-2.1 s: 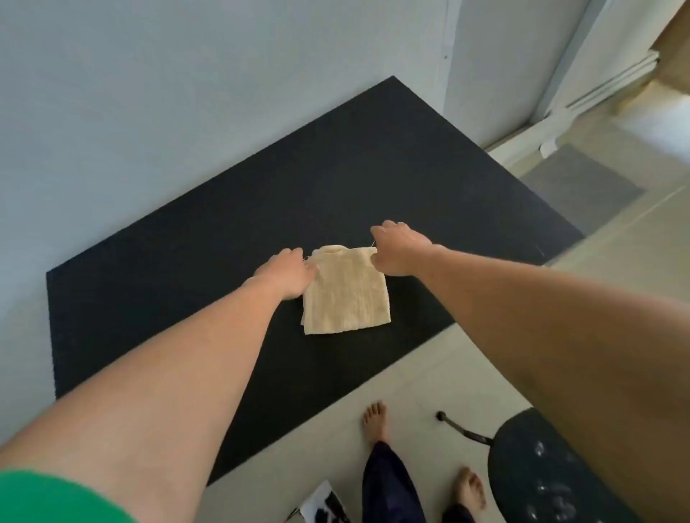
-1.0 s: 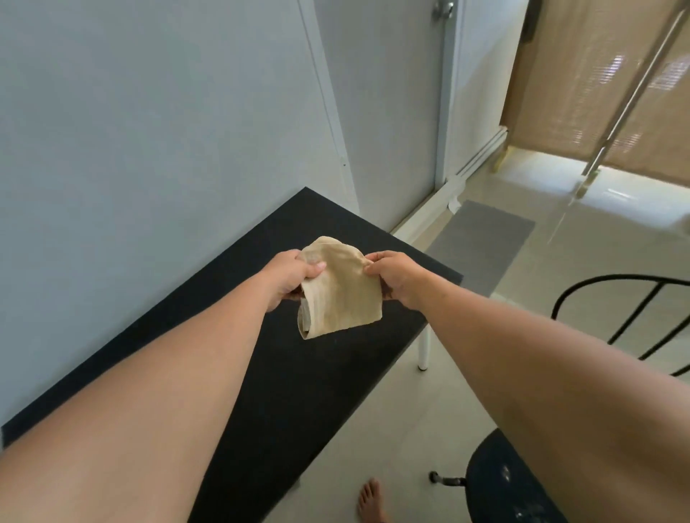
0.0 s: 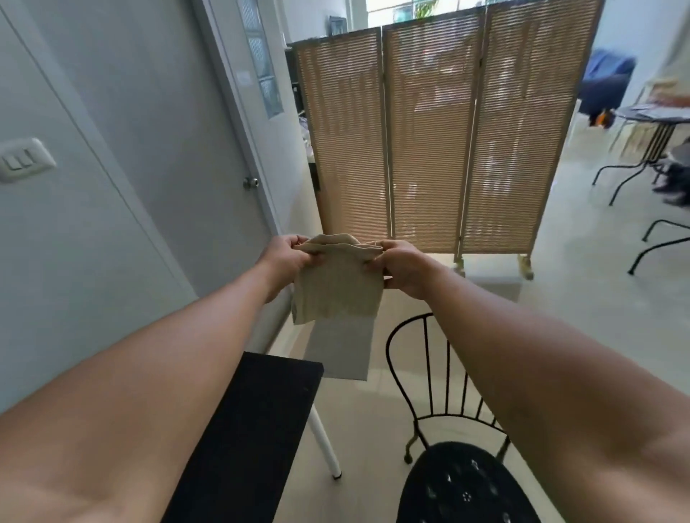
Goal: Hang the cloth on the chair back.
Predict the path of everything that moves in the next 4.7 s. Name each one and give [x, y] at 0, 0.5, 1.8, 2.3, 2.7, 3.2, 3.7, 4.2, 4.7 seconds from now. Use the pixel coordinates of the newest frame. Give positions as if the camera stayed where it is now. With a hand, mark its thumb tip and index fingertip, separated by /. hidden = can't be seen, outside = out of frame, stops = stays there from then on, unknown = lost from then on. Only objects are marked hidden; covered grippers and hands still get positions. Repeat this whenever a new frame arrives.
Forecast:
beige folded cloth: [337, 278] [403, 323] [503, 319] [468, 336] [500, 363] [472, 373] [451, 409] [443, 430] [442, 398]
left hand: [323, 257]/[319, 249] [396, 291]/[387, 296] [480, 279]/[465, 287] [448, 298]/[435, 308] [479, 327]/[467, 339] [451, 335]/[443, 344] [437, 377]/[426, 381] [425, 402]/[415, 403] [429, 368]/[417, 361]
right hand: [365, 272]/[357, 256] [428, 307]/[430, 300] [511, 289]/[512, 289] [478, 305]/[480, 305] [506, 331]/[505, 331] [482, 341]/[481, 340] [466, 379]/[469, 376] [465, 401]/[461, 396] [466, 376]/[462, 375]

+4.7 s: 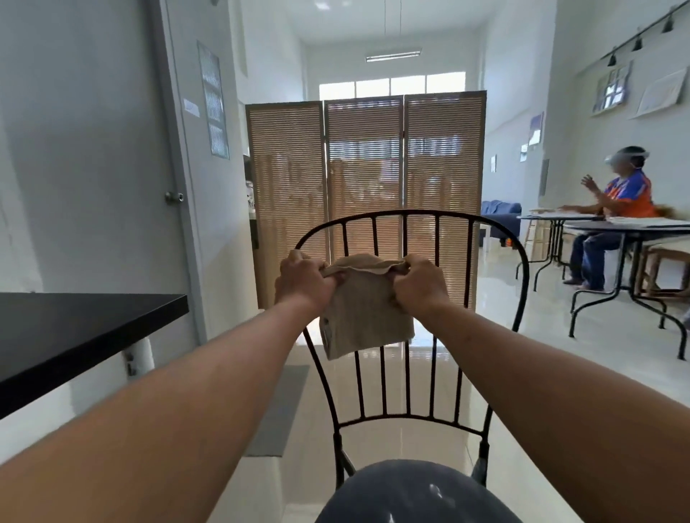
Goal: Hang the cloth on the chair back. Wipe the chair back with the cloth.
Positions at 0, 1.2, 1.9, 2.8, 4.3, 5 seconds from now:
beige folded cloth: [364, 305] [338, 319] [324, 298] [331, 324] [343, 426] [363, 321]
left hand: [345, 269]/[330, 275] [321, 270]/[305, 268] [307, 247]/[296, 245] [319, 276]/[293, 225] [327, 298]/[302, 230] [330, 294]/[338, 241]
right hand: [398, 273]/[393, 276] [377, 292]/[379, 292] [353, 272]/[360, 241] [312, 351]/[340, 309] [337, 449]/[350, 400] [360, 336]/[380, 297]

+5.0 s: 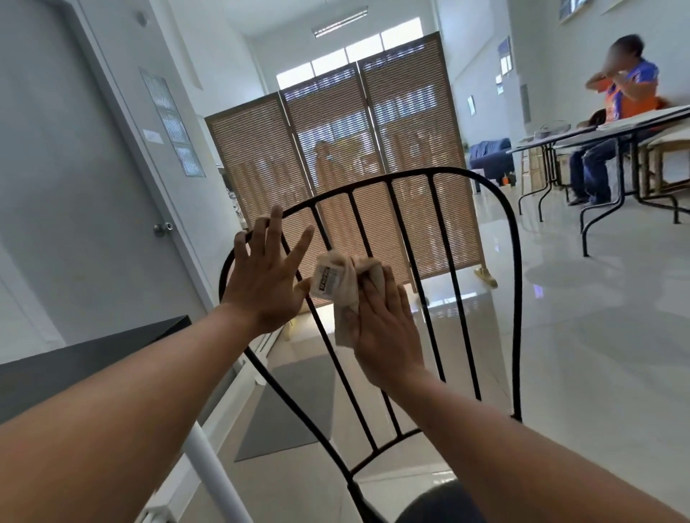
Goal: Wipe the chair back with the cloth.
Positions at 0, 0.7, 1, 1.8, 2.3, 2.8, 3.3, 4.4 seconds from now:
beige folded cloth: [351, 294] [367, 334] [337, 254] [380, 268] [400, 309] [400, 303] [397, 298] [410, 241]
left hand: [313, 278]/[308, 225] [317, 276]/[299, 220] [318, 272]/[296, 216] [343, 279]/[322, 211] [360, 294]/[344, 224] [360, 295]/[346, 219] [359, 294]/[344, 218] [392, 287]/[381, 214]
right hand: [352, 308]/[361, 267] [372, 355]/[371, 316] [338, 264]/[350, 235] [389, 286]/[397, 247] [383, 333]/[398, 296] [383, 324]/[398, 289] [382, 323]/[401, 282] [407, 255]/[425, 216]

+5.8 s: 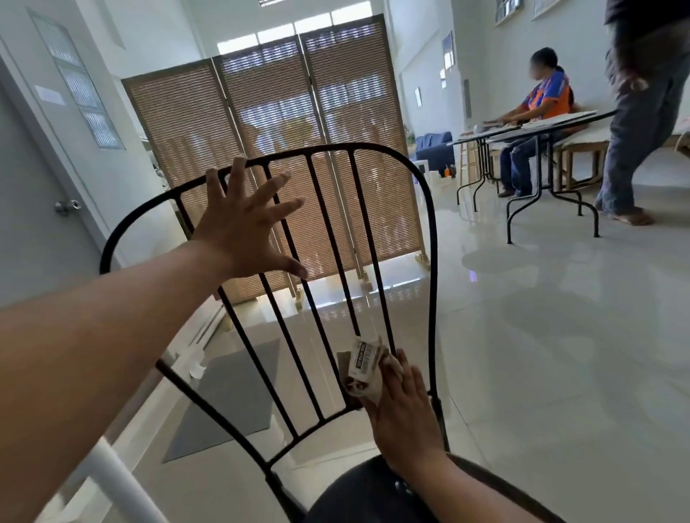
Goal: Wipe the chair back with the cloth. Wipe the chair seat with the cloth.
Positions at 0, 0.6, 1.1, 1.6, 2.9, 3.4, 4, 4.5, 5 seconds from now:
beige folded cloth: [370, 371] [322, 208] [362, 363] [320, 203] [375, 327] [417, 405] [442, 490] [439, 486] [449, 460]
left hand: [311, 273]/[302, 193] [310, 269]/[301, 191] [311, 269]/[299, 190] [309, 267]/[299, 189] [391, 301]/[366, 343] [369, 379]/[356, 377] [383, 436]/[392, 437] [389, 442]/[379, 429] [411, 471]/[397, 455]
right hand: [368, 395]/[377, 352] [324, 225]/[342, 186] [368, 383]/[376, 345] [322, 216]/[340, 178] [384, 349]/[381, 315] [453, 378]/[435, 355] [480, 510]/[458, 472] [498, 460]/[456, 446] [476, 381]/[444, 380]

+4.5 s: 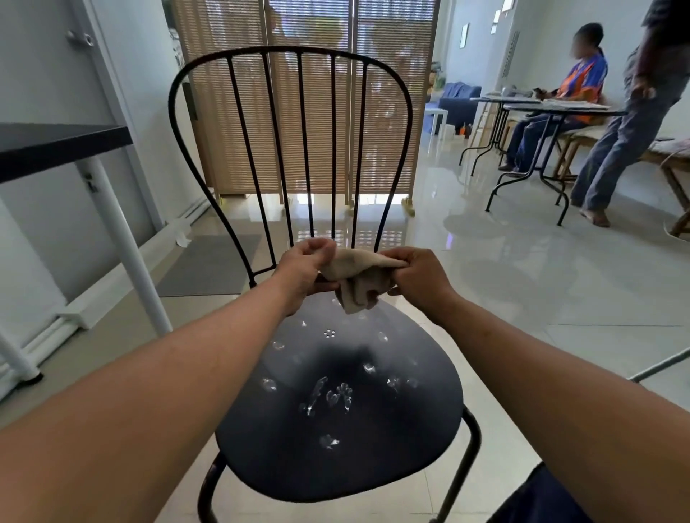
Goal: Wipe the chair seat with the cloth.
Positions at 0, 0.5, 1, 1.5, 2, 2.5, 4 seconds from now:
beige folded cloth: [357, 276] [366, 267] [367, 288] [382, 345] [373, 340] [367, 326] [413, 347]
left hand: [337, 247]/[333, 245] [344, 262]/[339, 261] [343, 279]/[353, 275] [347, 313]/[340, 326] [283, 331]/[257, 315] [287, 313]/[267, 301] [302, 305]/[290, 290]
right hand: [392, 269]/[373, 259] [395, 230]/[378, 229] [414, 278]/[396, 277] [406, 320]/[391, 313] [348, 351]/[357, 318] [344, 333]/[353, 304] [385, 338]/[378, 310]

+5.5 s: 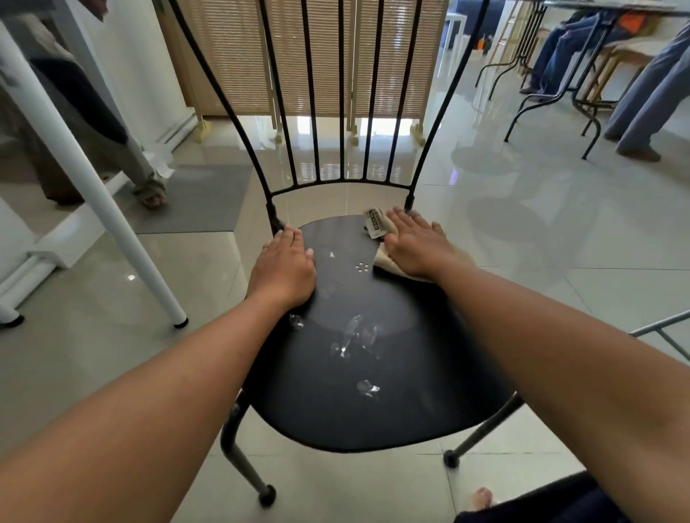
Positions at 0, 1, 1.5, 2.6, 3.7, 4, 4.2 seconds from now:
beige folded cloth: [412, 248] [423, 349] [456, 382] [454, 285] [437, 335] [457, 356] [465, 357]
right hand: [388, 234]/[389, 209] [374, 337]/[368, 290] [411, 372]/[406, 313] [419, 269]/[418, 239] [387, 318]/[387, 277] [414, 339]/[408, 294] [416, 334]/[422, 290]

